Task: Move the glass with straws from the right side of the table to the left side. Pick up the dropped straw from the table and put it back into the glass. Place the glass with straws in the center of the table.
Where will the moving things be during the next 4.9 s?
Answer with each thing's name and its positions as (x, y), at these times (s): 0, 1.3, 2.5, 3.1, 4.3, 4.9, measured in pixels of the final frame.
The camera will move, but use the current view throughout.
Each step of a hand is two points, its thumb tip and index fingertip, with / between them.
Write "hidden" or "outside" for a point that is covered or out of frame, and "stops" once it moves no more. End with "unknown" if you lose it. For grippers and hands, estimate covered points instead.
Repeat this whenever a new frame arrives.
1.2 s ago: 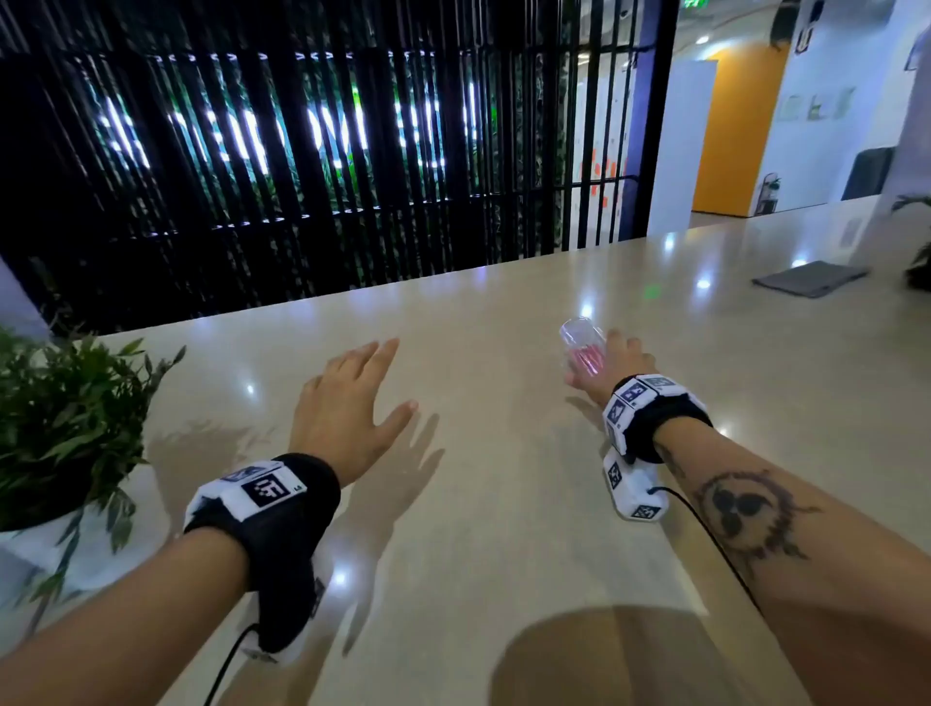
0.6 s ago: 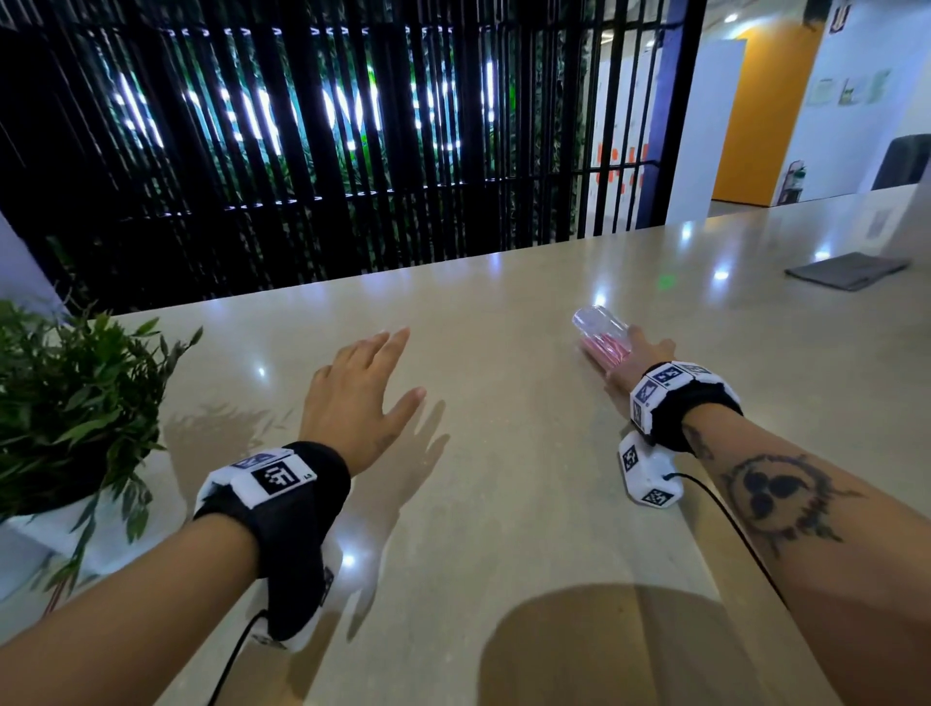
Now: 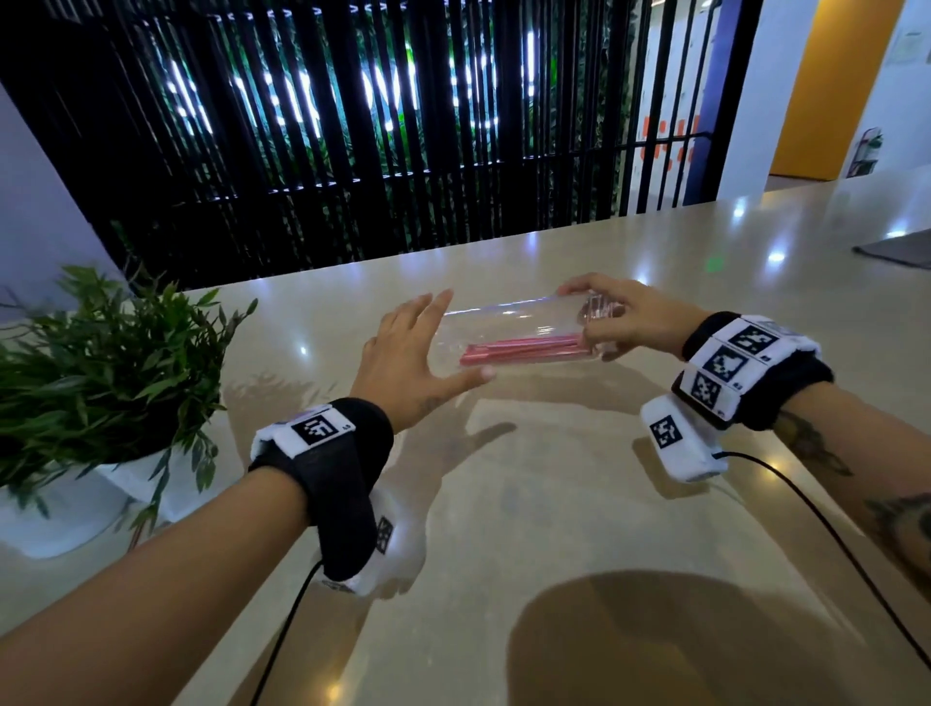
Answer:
clear glass jar with pink straws: (527, 330) (117, 483) outside outside outside (54, 558)
left hand: (496, 367)/(450, 287) (138, 509)/(146, 421) outside outside outside (85, 649)/(11, 446)
right hand: (580, 344)/(554, 301) (65, 416)/(163, 382) (92, 578)/(124, 534) outside outside (20, 586)/(87, 464)

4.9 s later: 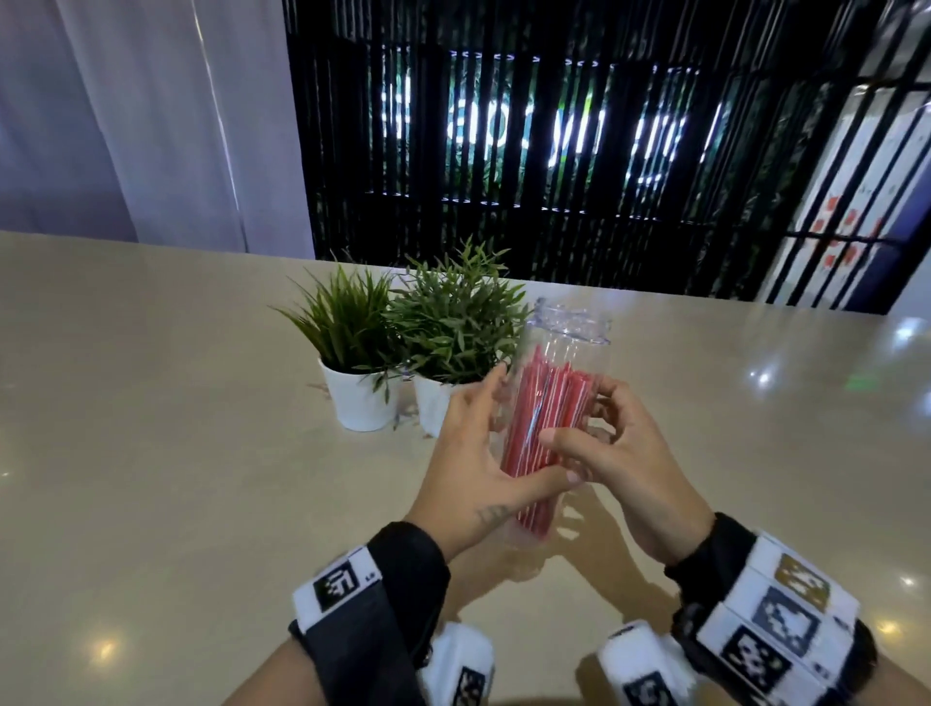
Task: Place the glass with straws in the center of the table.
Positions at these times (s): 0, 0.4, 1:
clear glass jar with pink straws: (548, 422) (611, 381) (594, 391)
left hand: (593, 473)/(521, 353) (582, 417)/(587, 350) (580, 429)/(569, 365)
right hand: (534, 430)/(559, 377) (600, 400)/(622, 360) (602, 412)/(606, 376)

